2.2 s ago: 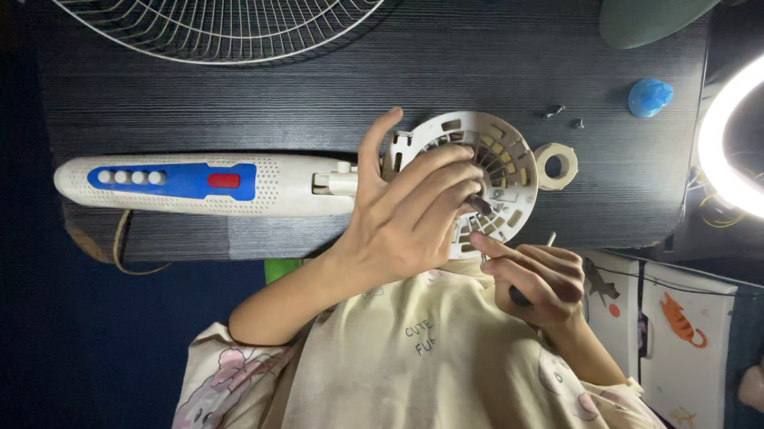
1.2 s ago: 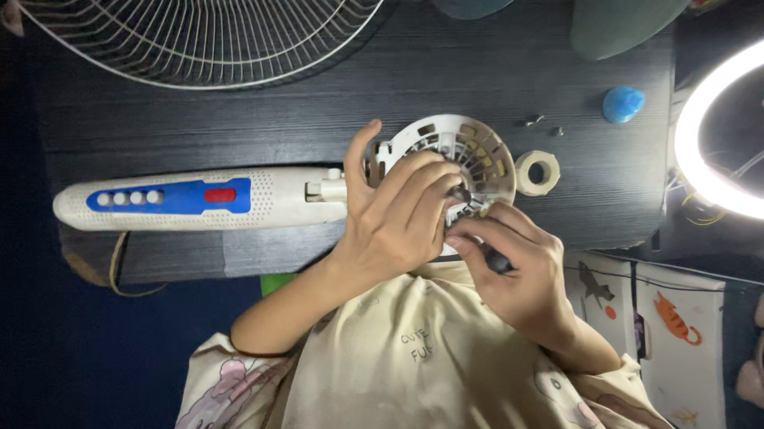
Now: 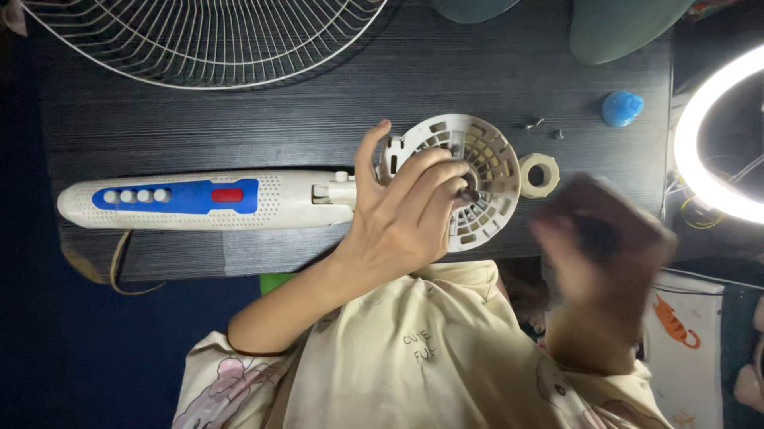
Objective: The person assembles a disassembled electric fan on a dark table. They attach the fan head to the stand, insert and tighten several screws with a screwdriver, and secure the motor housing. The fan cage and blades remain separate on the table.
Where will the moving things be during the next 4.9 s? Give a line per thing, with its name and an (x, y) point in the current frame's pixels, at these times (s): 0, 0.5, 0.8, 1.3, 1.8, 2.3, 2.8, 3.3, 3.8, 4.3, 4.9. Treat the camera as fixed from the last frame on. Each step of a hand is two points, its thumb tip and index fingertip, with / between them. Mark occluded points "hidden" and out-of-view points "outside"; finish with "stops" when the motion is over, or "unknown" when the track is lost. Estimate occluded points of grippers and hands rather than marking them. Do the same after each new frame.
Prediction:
white fan stand with blue control panel and motor head: (316, 194) (320, 193) (316, 195) (317, 202) (316, 205) (312, 207) (316, 208) (312, 209) (315, 209) (313, 209) (320, 212)
black-handled screwdriver: (591, 235) (572, 257) (559, 256) (537, 253) (511, 262) (510, 298) (502, 273) (505, 280) (508, 271) (502, 278) (518, 273)
right hand: (545, 221)/(548, 228) (590, 280)/(643, 247) (566, 278)/(615, 249) (511, 282)/(546, 242) (501, 284)/(500, 232) (475, 333)/(506, 321) (472, 307)/(483, 291) (507, 295)/(518, 285) (491, 290)/(514, 276) (509, 272)/(523, 268) (503, 266)/(518, 266)

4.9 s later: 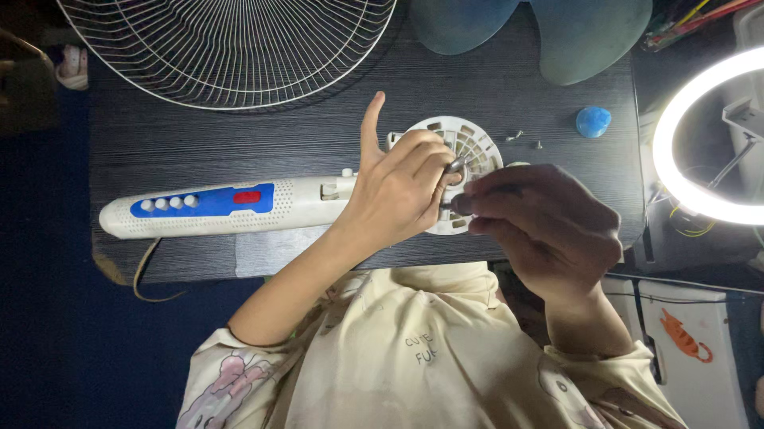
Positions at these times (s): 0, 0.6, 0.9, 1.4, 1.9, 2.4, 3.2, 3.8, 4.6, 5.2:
white fan stand with blue control panel and motor head: (323, 193) (315, 198) (314, 199) (315, 200) (318, 201) (317, 200) (315, 202) (313, 210) (313, 209) (307, 198)
black-handled screwdriver: (483, 207) (486, 209) (490, 207) (479, 208) (489, 202) (488, 194) (563, 183) (456, 183) (461, 182) (456, 193)
left hand: (446, 175)/(445, 166) (455, 169)/(472, 148) (424, 152)/(436, 129) (421, 223)/(412, 126) (423, 220)/(409, 123) (427, 223)/(397, 116) (383, 226)/(372, 136) (364, 229)/(366, 143) (341, 221)/(324, 198) (339, 203)/(318, 170)
right hand: (473, 208)/(481, 197) (499, 202)/(493, 193) (470, 208)/(515, 188) (492, 205)/(496, 202) (500, 192)/(508, 176) (497, 184)/(507, 157) (555, 168)/(556, 137) (431, 173)/(443, 173) (434, 166)/(448, 163) (440, 173)/(440, 169)

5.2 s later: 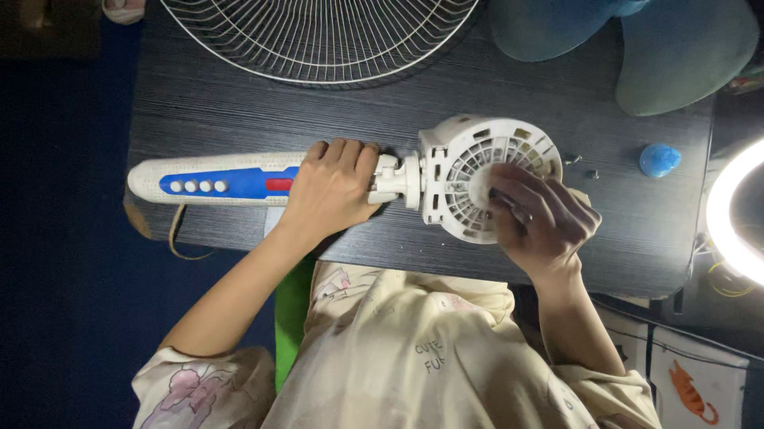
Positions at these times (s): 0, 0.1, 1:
black-handled screwdriver: (516, 210) (517, 210) (540, 144)
right hand: (502, 185)/(503, 181) (506, 187)/(503, 183) (510, 143)/(506, 127)

